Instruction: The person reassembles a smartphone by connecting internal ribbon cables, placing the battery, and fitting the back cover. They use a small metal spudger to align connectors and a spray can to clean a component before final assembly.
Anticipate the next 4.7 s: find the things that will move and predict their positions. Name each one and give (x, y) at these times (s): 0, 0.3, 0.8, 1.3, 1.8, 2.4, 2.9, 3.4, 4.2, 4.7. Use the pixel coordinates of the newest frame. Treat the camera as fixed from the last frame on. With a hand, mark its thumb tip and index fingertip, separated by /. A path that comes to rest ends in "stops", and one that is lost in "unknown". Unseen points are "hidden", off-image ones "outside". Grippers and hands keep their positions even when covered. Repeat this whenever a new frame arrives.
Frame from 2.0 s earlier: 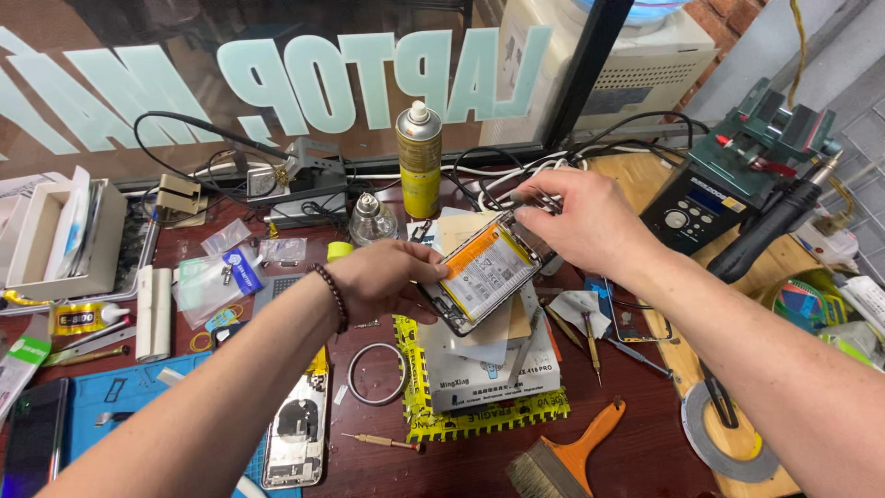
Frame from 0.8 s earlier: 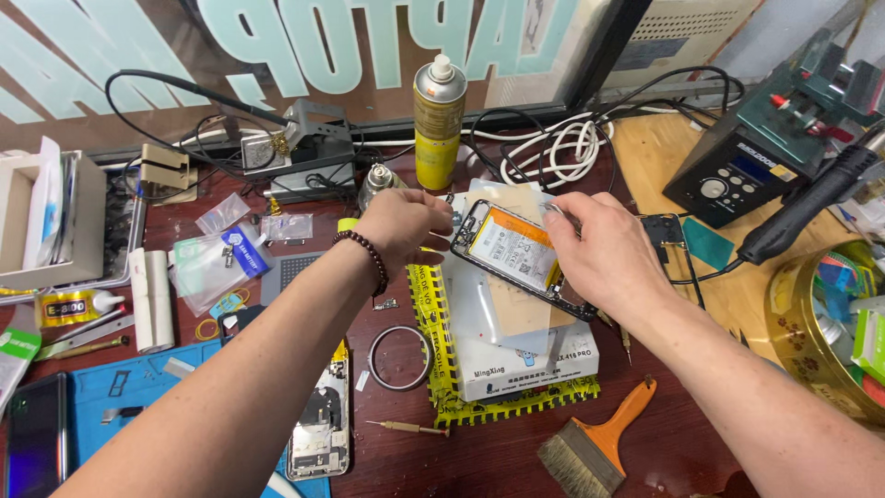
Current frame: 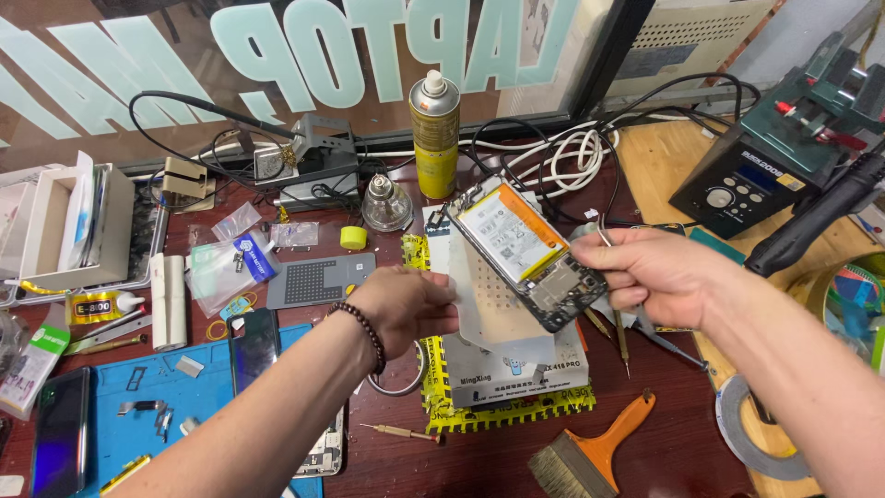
opened smartphone with exposed battery: (523, 252) (507, 271) (505, 274) (503, 276) (502, 272) stops
metal tweezers: (606, 241) (584, 268) (553, 220) (499, 205) (495, 205) stops
left hand: (450, 289)/(447, 285) (449, 299)/(441, 290) (443, 221)/(435, 218) (455, 224)/(445, 216) (451, 220)/(445, 213) (449, 216)/(441, 212) (450, 217)/(444, 213) stops
right hand: (581, 250)/(579, 250) (548, 278)/(553, 282) (541, 228)/(544, 238) (493, 212)/(480, 194) (485, 213)/(480, 201) (481, 209)/(474, 198) (481, 214)/(476, 200) stops

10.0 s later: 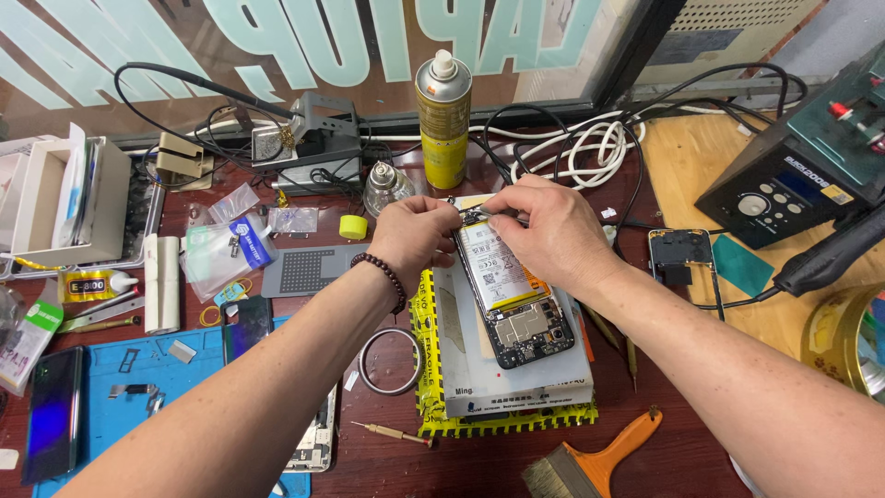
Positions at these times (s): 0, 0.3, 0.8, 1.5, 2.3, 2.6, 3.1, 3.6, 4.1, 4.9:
metal tweezers: (510, 213) (512, 211) (495, 218) (496, 224) (497, 231) (533, 229) (588, 225) (580, 252) (617, 300) (603, 329)
right hand: (495, 222)/(494, 211) (498, 223)/(497, 211) (491, 249)/(479, 230) (478, 242)/(472, 220) (484, 242)/(475, 213) (485, 244)/(473, 224) (561, 230)/(562, 219) (556, 257)/(552, 252) (591, 265)/(584, 259) (593, 313)/(587, 307)

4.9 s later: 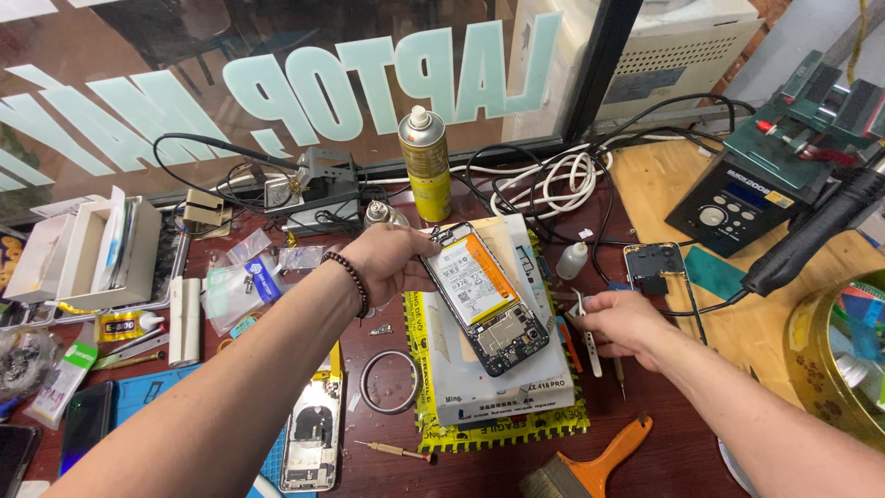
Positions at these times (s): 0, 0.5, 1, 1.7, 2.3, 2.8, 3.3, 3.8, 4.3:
opened smartphone with exposed battery: (481, 296) (473, 289) (470, 264) (473, 236) (521, 191) (480, 249) (481, 252) (492, 253) (494, 264)
metal tweezers: (588, 336) (531, 240) (506, 220) hidden hidden hidden hidden hidden hidden
left hand: (435, 244)/(444, 247) (406, 245)/(422, 249) (394, 237)/(410, 241) (390, 230)/(400, 232) (438, 218)/(458, 211) (467, 254)/(473, 233) (476, 262)/(473, 240) (484, 264)/(478, 242) (480, 270)/(476, 247)
right hand: (576, 321)/(572, 317) (517, 226)/(520, 217) (504, 222)/(501, 214) (535, 203)/(525, 194) (517, 228)/(503, 200) (532, 238)/(560, 173) (517, 230)/(524, 169) (524, 203)/(524, 180) (513, 209)/(511, 191)

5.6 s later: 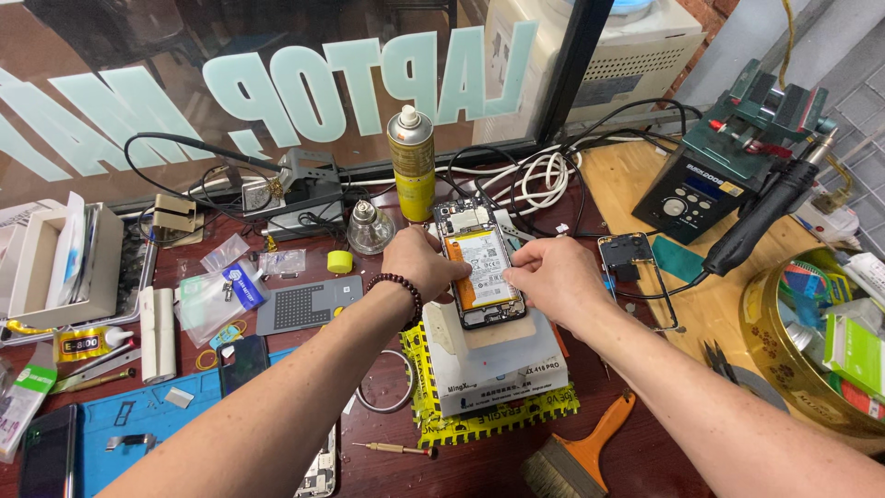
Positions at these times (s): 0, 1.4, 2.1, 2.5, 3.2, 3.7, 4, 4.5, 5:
small black phone component: (414, 234) (414, 234) (420, 226) (413, 217) (398, 197) (395, 212) (314, 253) (266, 294) (217, 337)
left hand: (469, 273)/(440, 257) (353, 290)/(350, 287) (424, 238)/(413, 229) (420, 236)/(419, 229) (400, 207)/(394, 201) (378, 208)/(374, 209) (299, 246)/(296, 247) (310, 403)/(315, 395) (228, 467)/(227, 463)
right hand: (506, 277)/(513, 267) (504, 277)/(506, 242) (529, 270)/(526, 257) (522, 269)/(517, 257) (627, 194)/(625, 199) (592, 255)/(590, 259) (552, 199)/(548, 203) (344, 317)/(340, 313) (286, 370)/(290, 365)

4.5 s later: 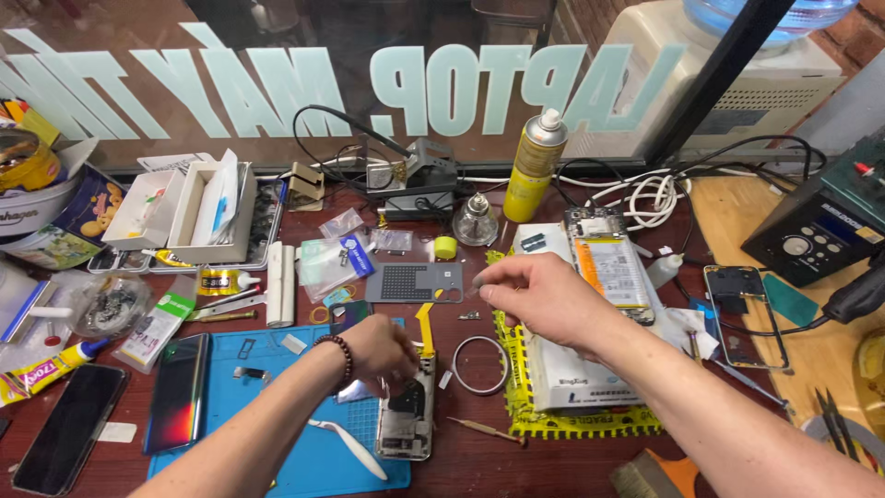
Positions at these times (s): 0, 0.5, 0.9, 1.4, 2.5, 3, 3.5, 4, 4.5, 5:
small black phone component: (420, 258) (370, 289) (330, 315) (411, 173) (416, 135) (414, 138) (412, 153) (419, 145) (415, 152) (433, 157)
white toothbrush: (351, 443) (359, 445) (384, 365) (590, 169) (564, 123) (463, 135) (448, 162) (591, 102) (571, 123) (571, 120)
left hand: (412, 375)/(415, 368) (319, 422)/(319, 418) (344, 327)/(343, 325) (434, 186)/(433, 184) (417, 161)/(434, 143) (415, 167)/(433, 151) (416, 169)/(436, 150) (417, 168)/(434, 155) (418, 171)/(429, 164) (433, 174)/(448, 168)
right hand: (484, 293)/(474, 289) (409, 336)/(408, 333) (370, 314)/(362, 332) (562, 141)/(563, 124) (558, 124)/(549, 102) (469, 151)/(446, 105) (473, 170)/(445, 125) (579, 108)/(575, 81) (568, 129)/(556, 109) (569, 129)/(558, 109)

